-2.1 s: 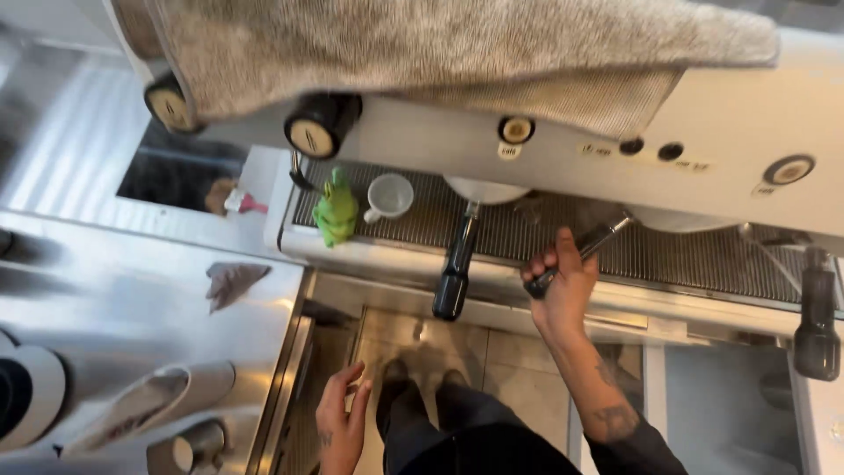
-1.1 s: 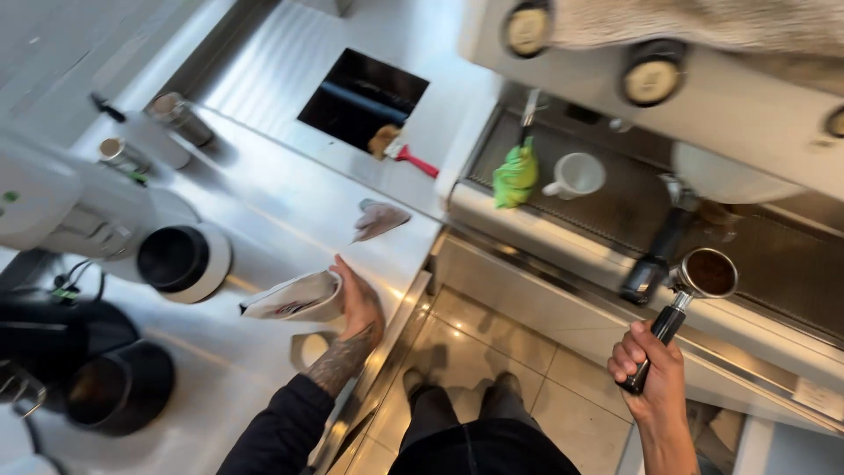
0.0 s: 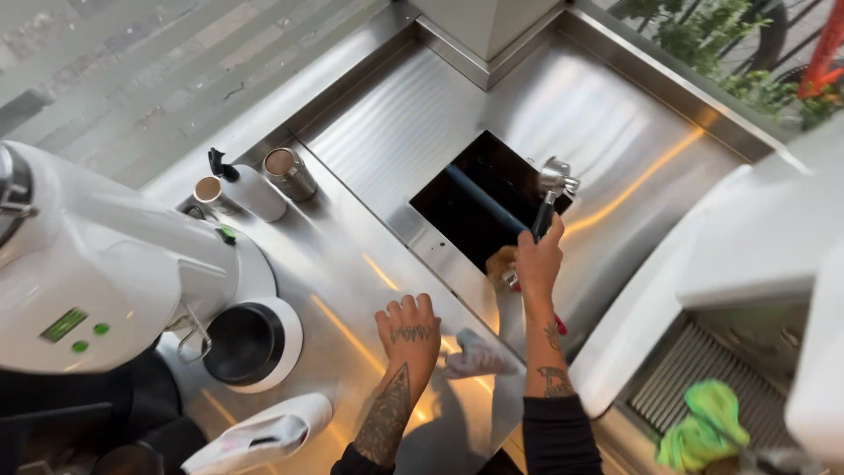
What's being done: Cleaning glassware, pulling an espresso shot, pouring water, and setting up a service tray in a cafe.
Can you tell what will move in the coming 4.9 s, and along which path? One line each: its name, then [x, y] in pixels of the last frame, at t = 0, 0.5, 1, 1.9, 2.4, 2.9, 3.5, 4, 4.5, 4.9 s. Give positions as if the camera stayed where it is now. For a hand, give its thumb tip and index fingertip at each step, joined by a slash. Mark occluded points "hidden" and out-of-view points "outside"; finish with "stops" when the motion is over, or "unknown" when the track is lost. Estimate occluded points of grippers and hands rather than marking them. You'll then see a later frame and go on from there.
portafilter with black handle: [549, 205] [511, 199] [532, 208] [471, 228] [456, 243] [461, 234] [454, 229] [453, 230] [450, 236] [452, 240]
red-handled brush: [512, 277] [512, 277] [512, 277] [511, 206] [485, 224] [488, 245] [484, 209] [489, 204] [485, 202] [497, 224]
left hand: [433, 319]/[418, 307] [450, 263]/[439, 258] [515, 236]/[515, 254] [471, 267]/[454, 260] [452, 278]/[438, 261] [457, 269]/[437, 264] [455, 257]/[437, 262] [453, 259]/[436, 261] stops
right hand: [521, 235]/[536, 221] [504, 219]/[523, 207] [531, 243]/[532, 238] [523, 236]/[524, 221] [503, 233]/[512, 238] [497, 250]/[500, 253] [502, 215]/[505, 220] [508, 217]/[514, 219] [486, 228]/[501, 240] [507, 236]/[514, 240]

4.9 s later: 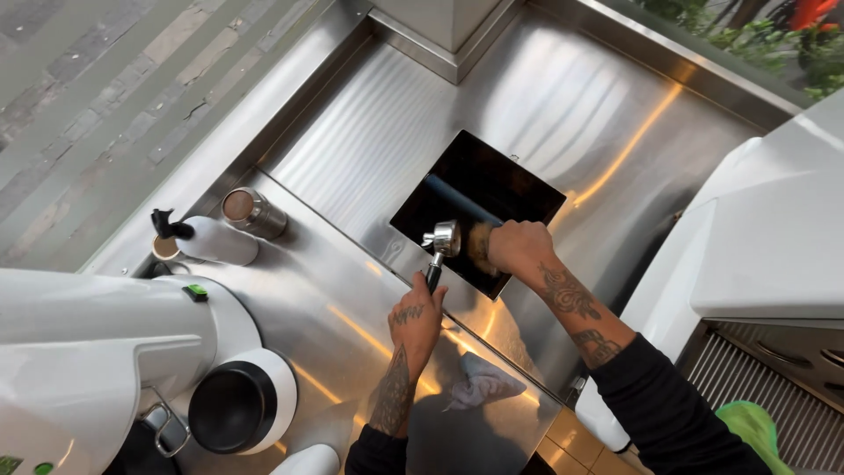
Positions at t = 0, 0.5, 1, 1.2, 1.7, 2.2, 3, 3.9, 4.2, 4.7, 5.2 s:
portafilter with black handle: [439, 256] [440, 247] [444, 250] [442, 251] [429, 245] [418, 309] [428, 316] [419, 321] [409, 321] [426, 336] [441, 355]
red-handled brush: [483, 245] [473, 236] [480, 248] [473, 229] [516, 263] [526, 306] stops
small grey rag: [483, 384] [483, 384] [483, 384] [483, 384] [483, 384] [469, 388] [459, 300] [450, 289] [470, 303] [439, 337] [438, 320]
left hand: [445, 283]/[424, 284] [444, 279]/[424, 284] [443, 284]/[423, 285] [445, 286]/[426, 286] [435, 277]/[420, 287] [424, 342]/[421, 358] [434, 358]/[415, 362] [424, 368]/[409, 369] [415, 365]/[403, 368] [428, 378]/[410, 374] [435, 382]/[415, 379]
right hand: [498, 245]/[506, 247] [497, 229]/[502, 231] [498, 244]/[506, 242] [483, 251]/[496, 251] [515, 293]/[523, 278] [473, 398]/[467, 374] [463, 290]/[464, 297] [440, 296]/[452, 297] [456, 312]/[471, 303] [438, 340]/[446, 335] [465, 302]/[471, 304]

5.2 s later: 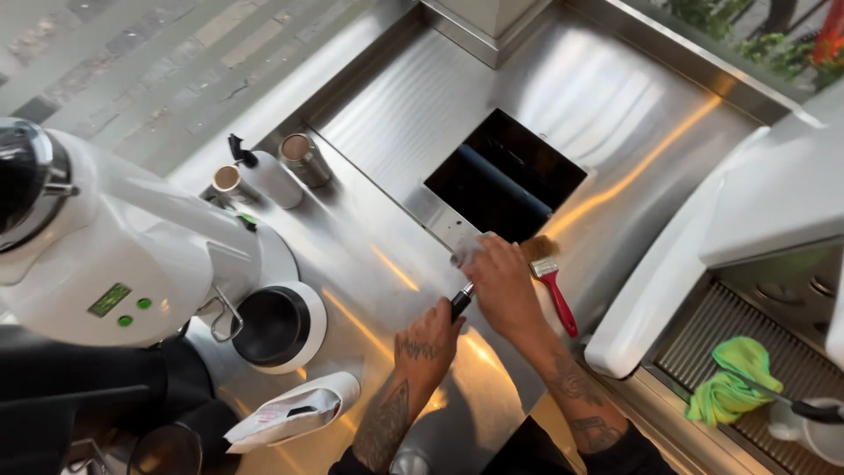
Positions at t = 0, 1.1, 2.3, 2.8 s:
portafilter with black handle: [466, 290] [398, 440] outside outside
small grey rag: [468, 251] [480, 372] outside outside
left hand: [458, 314]/[440, 310] outside outside outside
right hand: [492, 240]/[496, 246] [457, 354]/[465, 320] outside outside

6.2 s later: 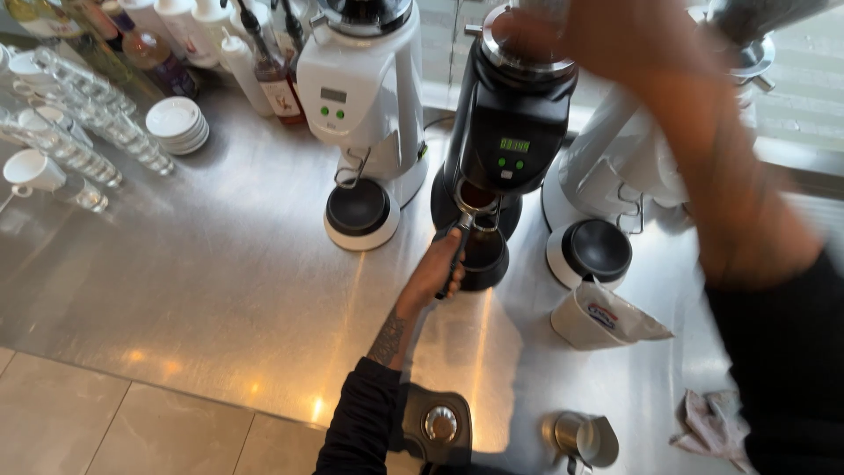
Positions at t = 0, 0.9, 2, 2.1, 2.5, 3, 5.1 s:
portafilter with black handle: [466, 224] [402, 408] [417, 444] [418, 447] [415, 432] [408, 413] outside
metal tamper with wooden handle: [440, 424] [471, 378] [422, 413] [423, 413] [418, 400] [435, 390] hidden
left hand: [453, 232]/[457, 265] [390, 441]/[415, 463] outside outside [404, 463]/outside [395, 443]/[417, 471] unknown

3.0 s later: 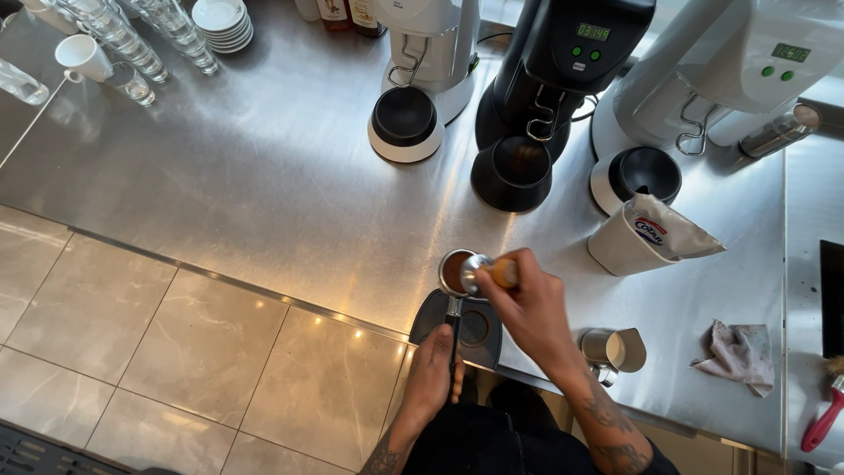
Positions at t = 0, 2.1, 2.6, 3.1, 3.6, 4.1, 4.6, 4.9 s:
portafilter with black handle: [455, 301] outside outside outside outside stops
right hand: [477, 279]/[496, 273] outside outside outside unknown

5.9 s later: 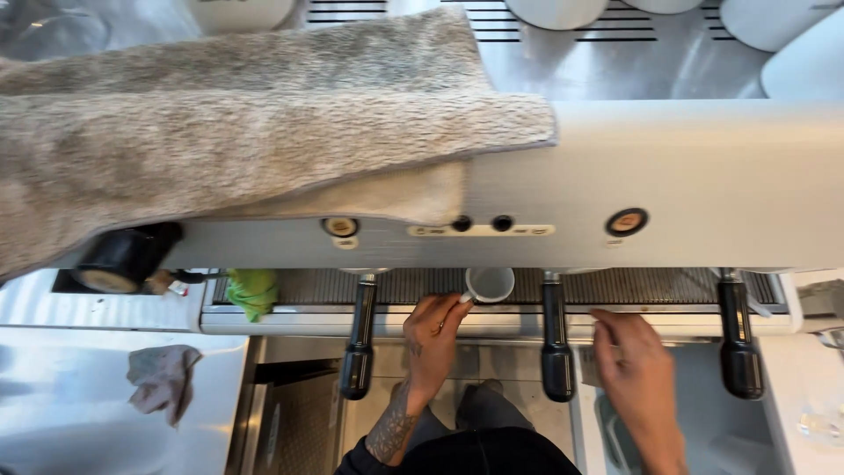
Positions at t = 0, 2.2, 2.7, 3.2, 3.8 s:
left hand: [465, 303]/[462, 295] outside outside outside outside
right hand: [602, 324]/[600, 307] outside unknown

